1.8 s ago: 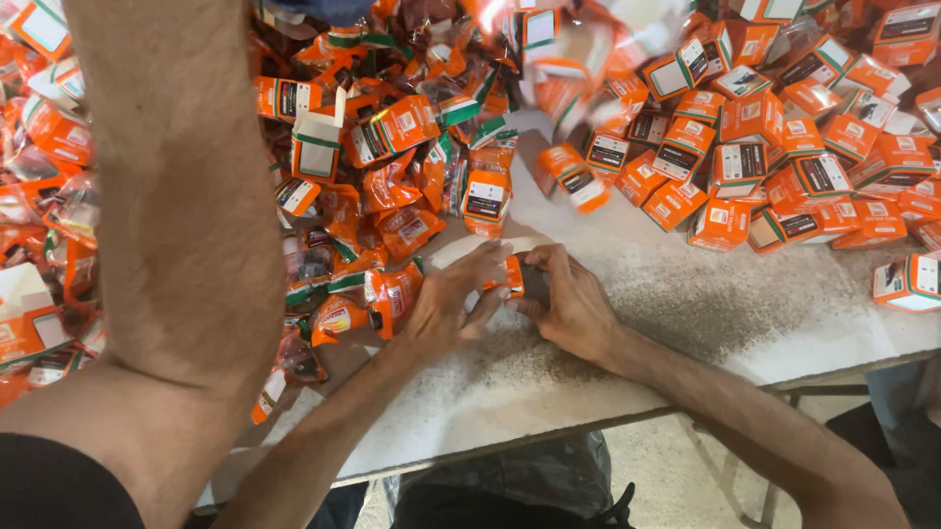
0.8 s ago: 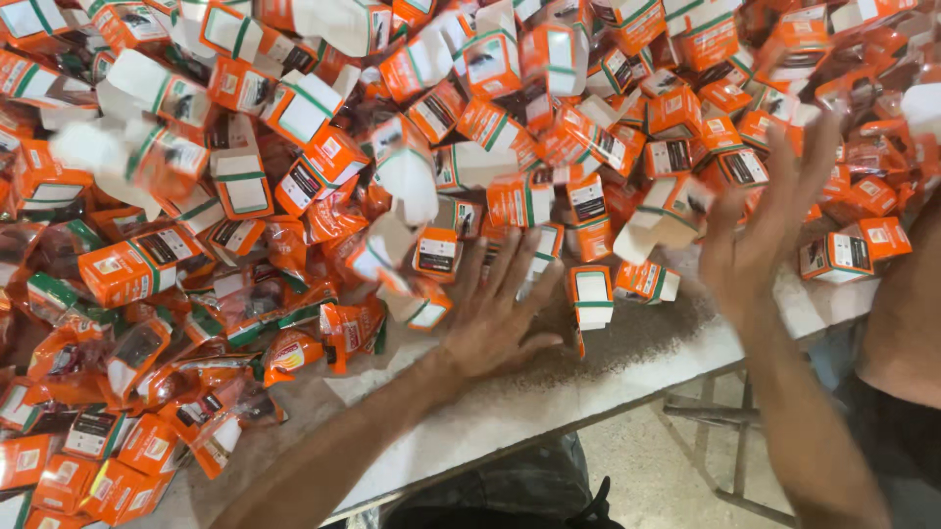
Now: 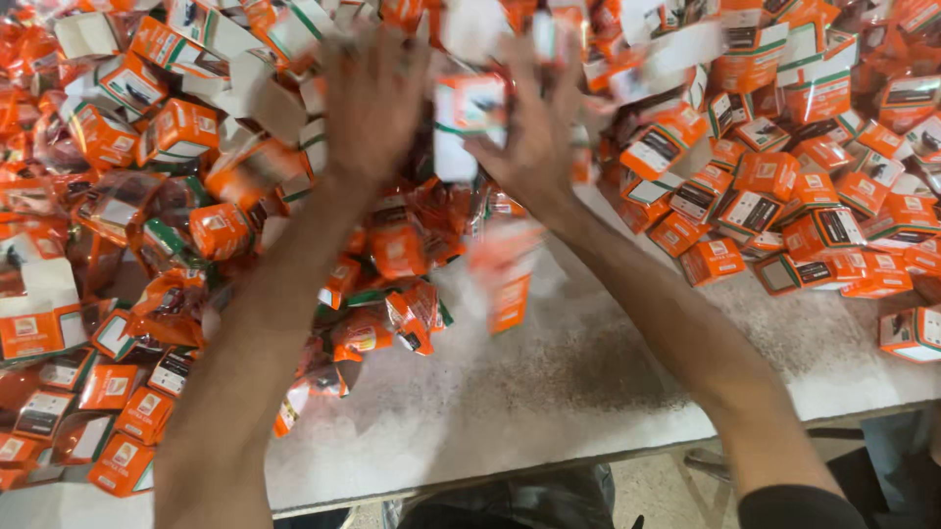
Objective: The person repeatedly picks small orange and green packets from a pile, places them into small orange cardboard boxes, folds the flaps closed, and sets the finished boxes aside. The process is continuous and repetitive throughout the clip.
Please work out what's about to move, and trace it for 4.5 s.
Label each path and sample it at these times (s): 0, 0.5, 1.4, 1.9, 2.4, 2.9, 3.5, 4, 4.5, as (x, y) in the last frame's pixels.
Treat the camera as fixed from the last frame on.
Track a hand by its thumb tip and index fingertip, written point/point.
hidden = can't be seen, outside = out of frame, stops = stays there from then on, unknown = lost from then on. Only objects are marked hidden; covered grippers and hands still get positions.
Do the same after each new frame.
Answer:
left hand: (403, 79)/(405, 42) (402, 296)/(386, 224) (385, 69)/outside (382, 124)/(354, 70) (498, 390)/(453, 301) (464, 231)/(459, 183) (369, 96)/(349, 43) (465, 342)/(461, 315) (485, 294)/(518, 215)
right hand: (460, 136)/(515, 36) (432, 102)/(416, 18) (381, 119)/(364, 31) (456, 95)/(437, 55) (557, 322)/(614, 212) (503, 195)/(528, 150) unknown

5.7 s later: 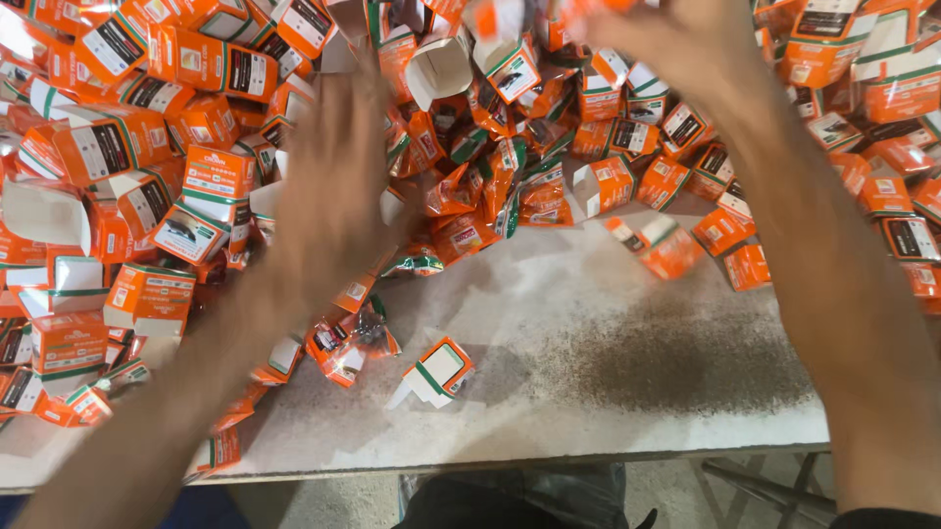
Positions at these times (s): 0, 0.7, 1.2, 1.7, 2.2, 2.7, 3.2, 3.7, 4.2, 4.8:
small orange cardboard box: (437, 370) (627, 314) (590, 312) (581, 311) (560, 326) (543, 319) (538, 322) (536, 325) (549, 336) (548, 346)
orange and green plastic packet: hidden hidden (471, 243) (488, 301) (533, 358) (538, 321) (535, 322) (529, 328) hidden hidden
small orange cardboard box: hidden (684, 277) (704, 254) stops
left hand: (407, 278)/(392, 160) (405, 168)/(399, 96) (468, 270)/(471, 243) (488, 341)/(497, 282) (536, 368)/(513, 354) (539, 349)/(543, 327) (538, 321)/(527, 302) (514, 319)/(531, 311) (529, 351)/(547, 320) (526, 372)/(537, 355)
right hand: (606, 64)/(607, 14) (629, 327)/(629, 272) (570, 344)/(582, 272) (559, 347)/(581, 287) (540, 360)/(567, 319) (543, 362)/(555, 312) (532, 362)/(552, 313) (540, 364)/(541, 321) (555, 359)/(568, 332) (545, 372)/(549, 313)

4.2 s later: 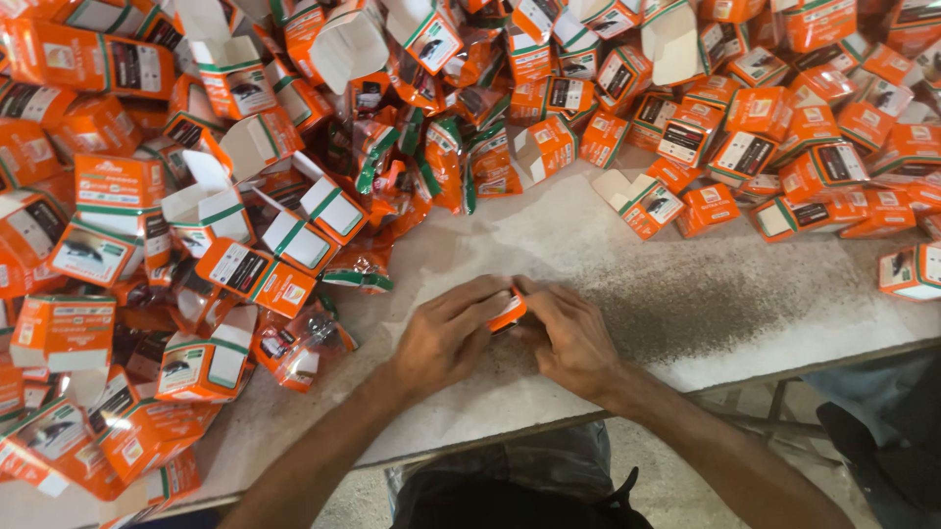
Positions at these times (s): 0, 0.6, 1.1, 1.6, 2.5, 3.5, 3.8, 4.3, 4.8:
small orange cardboard box: (647, 206) (647, 206) (636, 199) (537, 270) (510, 282) (518, 300) (513, 298) (513, 299) (786, 68)
orange and green plastic packet: (493, 163) (493, 163) (493, 163) (486, 218) (506, 298) hidden hidden hidden hidden
left hand: (490, 327)/(502, 293) (492, 349)/(499, 330) (484, 247)/(504, 205) (473, 238)/(477, 196) (514, 292)/(507, 277) (497, 296)/(509, 273) (500, 325)/(508, 299) (504, 342)/(513, 316) (490, 312)/(496, 283)
right hand: (520, 332)/(528, 303) (511, 345)/(506, 285) (631, 233)/(660, 187) (542, 300)/(558, 245) (513, 328)/(515, 273) (519, 325)/(528, 288) (523, 324)/(543, 291) (518, 330)/(518, 305) (573, 171)/(557, 126)

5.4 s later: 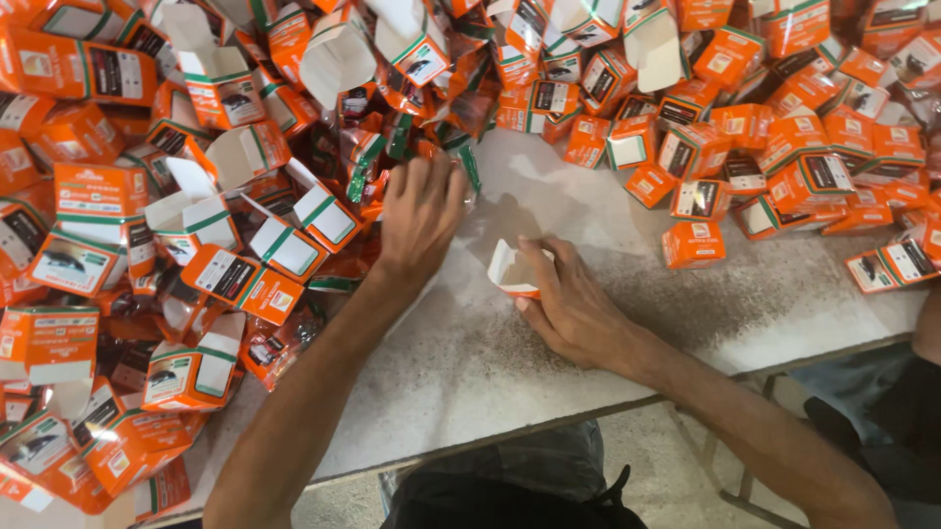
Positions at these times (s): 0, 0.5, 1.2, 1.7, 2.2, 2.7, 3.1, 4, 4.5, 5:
small orange cardboard box: (520, 270) (516, 309) (509, 295) (493, 292) (498, 296) (509, 304) (510, 305) (605, 187) stops
orange and green plastic packet: (429, 165) (508, 337) (504, 299) (490, 289) (496, 298) hidden hidden hidden hidden hidden
small orange cardboard box: (325, 216) (325, 216) (325, 216) (325, 216) (325, 216) (325, 216) (325, 216) (526, 274) (516, 283) (507, 280)
orange and green plastic packet: hidden (433, 188) (433, 188) (433, 188) (433, 188) (433, 188) (433, 188) (433, 180) (516, 294) (502, 285)
left hand: (457, 192)/(451, 169) (495, 354)/(475, 338) (487, 307)/(495, 272) (493, 286)/(488, 278) (484, 297)/(495, 271) (496, 330)/(495, 311) (489, 336)/(492, 324) (451, 212)/(466, 177) (501, 317)/(519, 291) (514, 282)/(487, 242)
right hand: (519, 304)/(527, 240) (501, 330)/(516, 280) (503, 336)/(526, 270) (504, 332)/(513, 284) (509, 328)/(513, 295) (511, 327)/(523, 288) (512, 329)/(512, 278) (521, 303)/(535, 253) (520, 318)/(520, 269) (506, 321)/(511, 269)

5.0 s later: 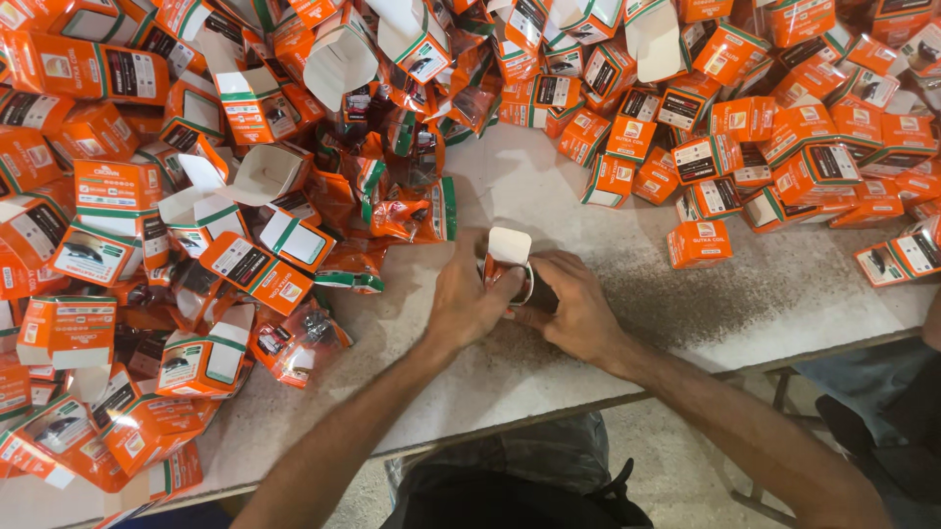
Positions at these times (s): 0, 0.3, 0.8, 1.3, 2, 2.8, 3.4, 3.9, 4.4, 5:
small orange cardboard box: (509, 272) (509, 274) (504, 276) (509, 290) (515, 296) (677, 125) stops
small orange cardboard box: (269, 175) (269, 175) (269, 175) (269, 175) (269, 175) (508, 275) (508, 283) (496, 279) (489, 285) (502, 299)
orange and green plastic packet: (394, 217) (394, 217) (394, 217) (394, 217) (394, 217) (393, 213) (498, 292) (493, 281) (485, 285) hidden
left hand: (518, 276)/(492, 237) (508, 301)/(488, 254) (494, 289)/(496, 265) (502, 285)/(507, 260) (493, 330)/(507, 313) (408, 258)/(417, 201) (488, 313)/(495, 294) (496, 287)/(471, 253) (478, 287)/(484, 275) (501, 323)/(506, 285)
right hand: (511, 316)/(515, 264) (509, 317)/(513, 261) (516, 314)/(514, 271) (516, 315)/(527, 282) (519, 318)/(518, 271) (499, 316)/(502, 244) (518, 317)/(515, 264) (503, 320)/(512, 261) (504, 318)/(496, 274) (513, 321)/(522, 279)

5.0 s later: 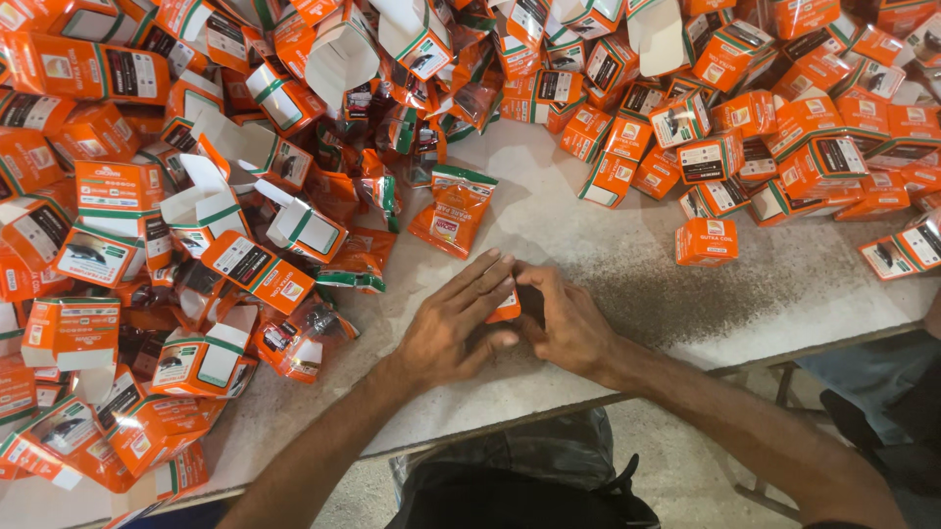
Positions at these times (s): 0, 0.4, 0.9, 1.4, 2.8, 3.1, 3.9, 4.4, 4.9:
small orange cardboard box: (504, 297) (505, 291) (660, 140) (616, 174) stops
small orange cardboard box: (307, 229) (307, 229) (299, 226) (521, 270) (490, 278) (490, 276) (494, 276) (503, 284) (508, 281)
orange and green plastic packet: (453, 210) (453, 210) (453, 210) (456, 196) (491, 281) (493, 280) (499, 279) hidden hidden
left hand: (504, 321)/(509, 282) (499, 327)/(498, 310) (323, 249)/(298, 221) (490, 222)/(467, 188) (497, 273)/(491, 269) (486, 278)/(492, 271) (491, 272)/(488, 260) (486, 283)/(498, 254) (504, 313)/(499, 294)
right hand: (516, 319)/(525, 276) (512, 319)/(525, 269) (561, 228)/(639, 166) (514, 303)/(525, 250) (501, 319)/(512, 257) (510, 311)/(508, 260) (514, 310)/(513, 256) (510, 309)/(513, 270) (512, 307)/(528, 259)

